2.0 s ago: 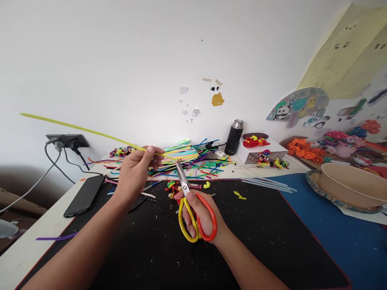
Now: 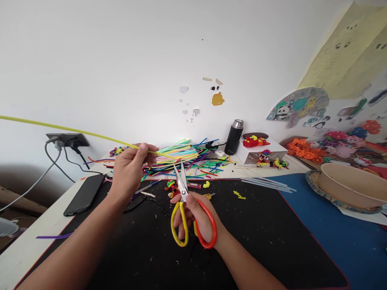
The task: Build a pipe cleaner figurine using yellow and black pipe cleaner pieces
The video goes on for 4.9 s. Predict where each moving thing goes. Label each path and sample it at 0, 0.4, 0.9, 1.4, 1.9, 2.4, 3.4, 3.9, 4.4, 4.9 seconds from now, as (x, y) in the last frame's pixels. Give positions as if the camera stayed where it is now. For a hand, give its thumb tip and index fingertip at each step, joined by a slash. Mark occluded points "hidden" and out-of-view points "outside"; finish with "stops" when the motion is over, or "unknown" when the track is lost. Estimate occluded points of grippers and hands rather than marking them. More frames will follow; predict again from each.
red and yellow scissors: (189, 207) (190, 206) (191, 206) (191, 205) (187, 216) (183, 218) (189, 207) (182, 222) (188, 210) (187, 211)
yellow pipe cleaner: (90, 134) (94, 133) (95, 131) (103, 144) (163, 102) (175, 151) (168, 168) (149, 173) (158, 169) (104, 180)
left hand: (148, 144)/(157, 150) (155, 147)/(162, 154) (156, 148)/(162, 156) (166, 154)/(168, 156) (172, 162)/(168, 168) (173, 169)/(175, 166) (168, 169)/(166, 174) (162, 177)/(161, 183) (168, 171)/(168, 178) (165, 168)/(161, 174)
right hand: (188, 192)/(172, 203) (185, 191)/(175, 205) (184, 191)/(177, 207) (184, 191)/(178, 206) (173, 205)/(174, 220) (171, 210)/(171, 225) (180, 194)/(176, 208) (166, 220)/(172, 230) (178, 200)/(174, 213) (175, 200)/(173, 212)

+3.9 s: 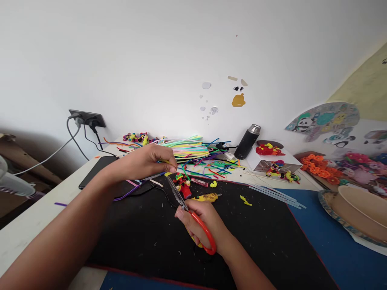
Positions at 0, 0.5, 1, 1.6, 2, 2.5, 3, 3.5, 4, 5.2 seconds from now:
red and yellow scissors: (190, 216) (198, 206) (196, 206) (190, 216) (186, 220) (194, 210) (200, 202) (191, 213) (198, 206) (196, 212)
yellow pipe cleaner: (166, 163) (173, 161) (124, 162) (117, 149) (119, 156) (147, 178) (168, 161) (173, 160) (178, 159) (145, 183)
left hand: (178, 169)/(175, 175) (184, 164)/(181, 170) (180, 161)/(175, 166) (175, 169)/(166, 177) (171, 179)/(165, 186) (183, 163)/(174, 169) (183, 164)/(177, 169) (179, 163)/(177, 170) (184, 160)/(180, 164) (185, 166)/(175, 172)
right hand: (177, 211)/(179, 221) (191, 194)/(183, 205) (186, 194)/(181, 205) (176, 208)/(182, 219) (171, 221)/(174, 227) (187, 200)/(175, 210) (194, 189)/(183, 198) (178, 205)/(178, 216) (191, 194)/(179, 203) (194, 198)/(174, 209)

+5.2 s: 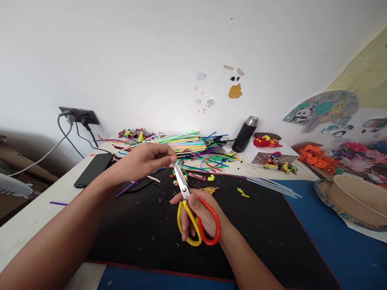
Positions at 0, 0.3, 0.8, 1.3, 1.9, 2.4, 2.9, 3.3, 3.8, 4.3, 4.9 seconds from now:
red and yellow scissors: (192, 206) (190, 206) (191, 199) (182, 211) (156, 231) (148, 226) (148, 229) stops
yellow pipe cleaner: (138, 179) (137, 177) (136, 175) (121, 162) (119, 170) (117, 177) (161, 171) (188, 166) (190, 168) stops
left hand: (179, 160)/(170, 167) (177, 158)/(166, 166) (174, 155)/(166, 159) (154, 131)/(148, 143) (164, 142)/(157, 154) (165, 141)/(155, 153) (178, 149)/(167, 164) (190, 159)/(184, 170) (193, 164)/(195, 159) (195, 168)/(196, 165) (194, 168)/(194, 167)
right hand: (189, 192)/(170, 203) (197, 193)/(170, 203) (196, 189)/(171, 198) (174, 200)/(163, 213) (133, 245)/(156, 228) (140, 236)/(149, 222) (175, 168)/(174, 178) (192, 166)/(188, 175) (195, 166)/(193, 173) stops

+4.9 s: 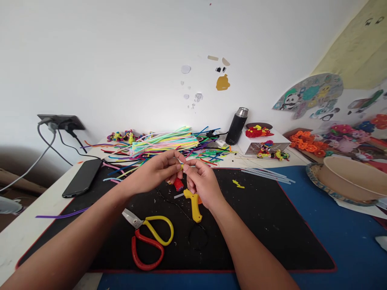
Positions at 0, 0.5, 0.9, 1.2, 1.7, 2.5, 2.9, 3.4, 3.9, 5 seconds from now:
yellow pipe cleaner: (182, 167) (182, 167) (183, 167) (183, 167) (183, 168) (155, 183) (176, 169) (169, 160) (171, 164) (171, 166)
left hand: (185, 165)/(186, 164) (185, 165)/(185, 163) (186, 165)/(185, 163) (186, 166)/(185, 163) (186, 167)/(185, 162) (184, 166)/(182, 161) (180, 167)/(180, 169) (176, 160)/(174, 163) (178, 163)/(178, 165) (178, 164)/(177, 167)

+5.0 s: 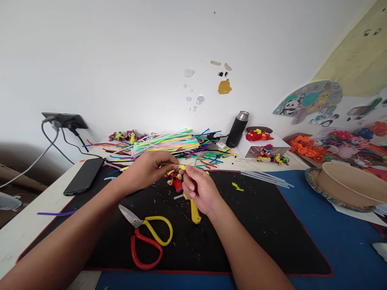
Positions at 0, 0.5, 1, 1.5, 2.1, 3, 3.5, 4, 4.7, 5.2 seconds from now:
yellow pipe cleaner: (172, 167) (170, 162) (144, 129) (149, 135) (154, 138) (155, 176) (159, 176) (160, 166) (178, 168) (173, 157)
red lighter: hidden hidden (187, 174) (189, 172) (186, 168) (174, 185) (176, 176) (177, 176) (184, 187) (181, 172)
left hand: (179, 165)/(178, 168) (176, 161)/(175, 164) (144, 132)/(147, 133) (148, 138)/(153, 136) (153, 140)/(157, 143) (179, 164)/(173, 173) (180, 158)/(174, 163) (180, 160)/(176, 164) (182, 165)/(179, 168) (176, 159)/(173, 159)
right hand: (185, 163)/(180, 174) (190, 161)/(184, 170) (196, 165)/(195, 175) (187, 173)/(190, 174) (181, 162)/(187, 165) (170, 180)/(168, 181) (174, 175)/(169, 181) (171, 175)/(170, 184) (180, 167)/(172, 183) (176, 171)/(180, 178)

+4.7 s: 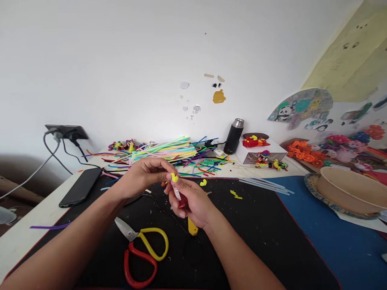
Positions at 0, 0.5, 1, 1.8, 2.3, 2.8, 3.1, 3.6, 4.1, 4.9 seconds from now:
yellow pipe cleaner: (172, 176) (168, 166) (170, 167) (175, 174) (176, 175) (176, 175) (176, 176) (172, 177) (172, 179) (166, 173)
red lighter: (179, 196) (176, 180) hidden hidden hidden hidden hidden hidden hidden hidden
left hand: (176, 174)/(174, 176) (171, 168)/(169, 168) (172, 170)/(168, 169) (176, 177)/(171, 174) (177, 177)/(172, 174) (177, 178)/(172, 174) (175, 178)/(172, 174) (172, 177)/(170, 172) (173, 176)/(171, 174) (170, 170)/(168, 168)
right hand: (174, 176)/(167, 192) (170, 180)/(176, 186) (174, 178)/(176, 195) (169, 181)/(180, 193) (170, 182)/(180, 193) (170, 182)/(180, 193) (170, 181)/(176, 192) (170, 181)/(177, 192) (168, 182)/(177, 194) (167, 181)/(177, 197)

